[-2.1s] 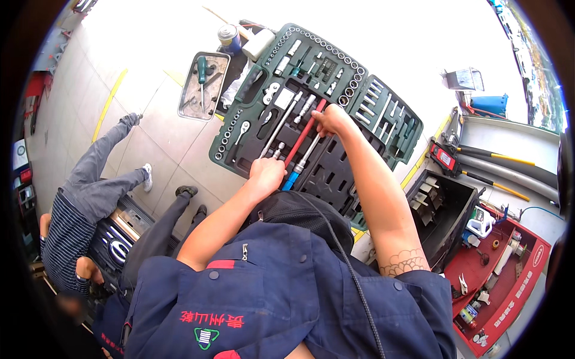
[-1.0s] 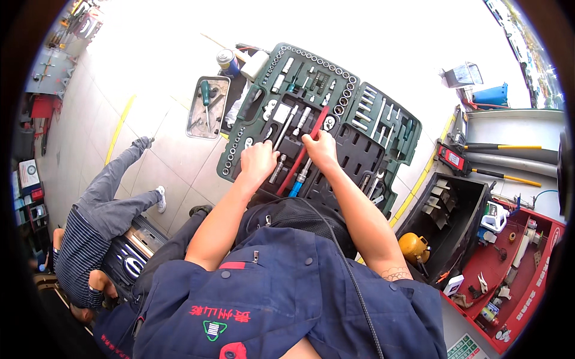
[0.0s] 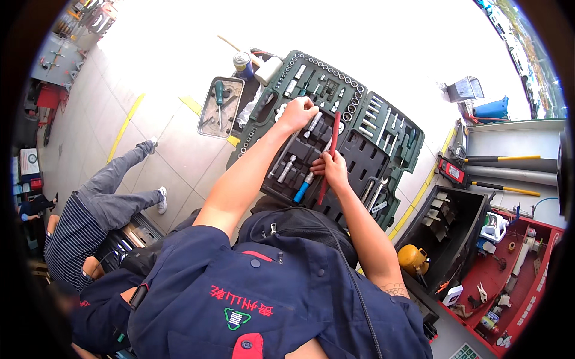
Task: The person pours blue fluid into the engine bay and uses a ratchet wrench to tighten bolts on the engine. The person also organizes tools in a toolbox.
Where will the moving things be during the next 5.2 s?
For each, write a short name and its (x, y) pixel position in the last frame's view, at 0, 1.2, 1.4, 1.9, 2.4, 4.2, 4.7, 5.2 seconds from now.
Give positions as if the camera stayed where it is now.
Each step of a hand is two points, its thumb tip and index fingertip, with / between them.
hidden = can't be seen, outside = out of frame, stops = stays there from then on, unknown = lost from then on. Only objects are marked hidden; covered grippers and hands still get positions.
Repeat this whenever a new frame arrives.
long red bar tool: (331, 158) (329, 118) (327, 118) (322, 119) (329, 130) (298, 141) (295, 143) (293, 145)
long chrome extension bar: hidden (309, 148) (309, 151) (305, 150) (308, 151) (310, 161) stops
left hand: (317, 109)/(311, 112) (295, 178)/(282, 182) (296, 177)/(284, 181) (294, 178)/(280, 181) (301, 171)/(291, 174) (286, 164)/(268, 148) (281, 172)/(264, 150) (276, 160)/(264, 148)
right hand: (324, 152)/(320, 155) (323, 122)/(330, 133) (320, 125)/(330, 137) (315, 128)/(327, 130) (321, 120)/(318, 134) (302, 123)/(320, 105) (299, 127)/(319, 104) (368, 193)/(381, 189)

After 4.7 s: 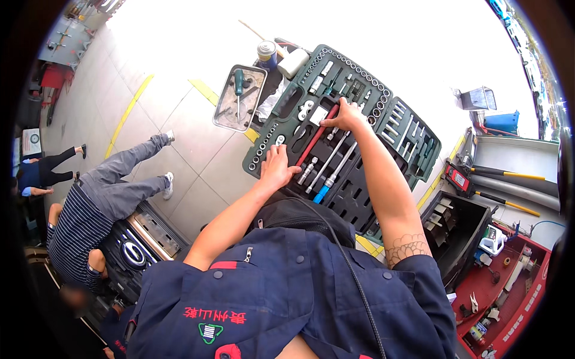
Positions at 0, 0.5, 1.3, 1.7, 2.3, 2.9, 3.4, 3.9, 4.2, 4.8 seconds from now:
black plastic tool case: (337, 175) (346, 168) (366, 186) (386, 253) (312, 278) (244, 300) (240, 269) (254, 235) (273, 180) (280, 127)
left hand: (298, 170)/(282, 146) (294, 158)/(281, 143) (348, 193)/(347, 177) (379, 185)/(366, 163) (262, 234)/(269, 224) (216, 269)/(206, 257) (278, 281)/(254, 260) (284, 258)/(266, 238) (306, 211)/(286, 189) (319, 168)/(309, 151)
right hand: (320, 125)/(341, 103) (382, 198)/(394, 193) (351, 175)/(358, 166) (357, 243)/(366, 231) (305, 274)/(309, 262) (258, 289)/(255, 275) (247, 257)/(250, 254) (262, 234)/(265, 233) (282, 183)/(286, 177) (292, 172)/(299, 166)

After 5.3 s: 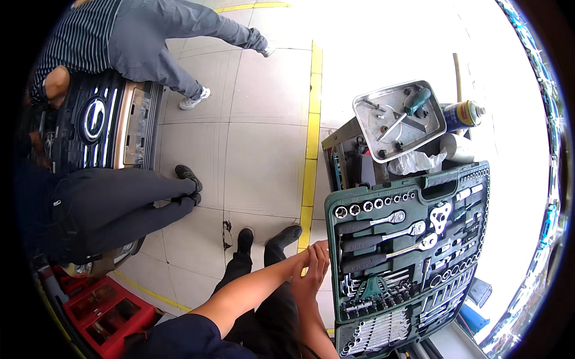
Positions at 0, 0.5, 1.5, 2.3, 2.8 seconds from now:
left hand: (324, 262)/(331, 246) (211, 297)/(213, 292) (172, 325)/(176, 325) (93, 274)/(93, 272) (49, 243)/(47, 241)
right hand: (295, 257)/(301, 254) (240, 275)/(248, 269) (158, 258)/(166, 256) (81, 278)/(85, 277) (73, 254)/(72, 251)

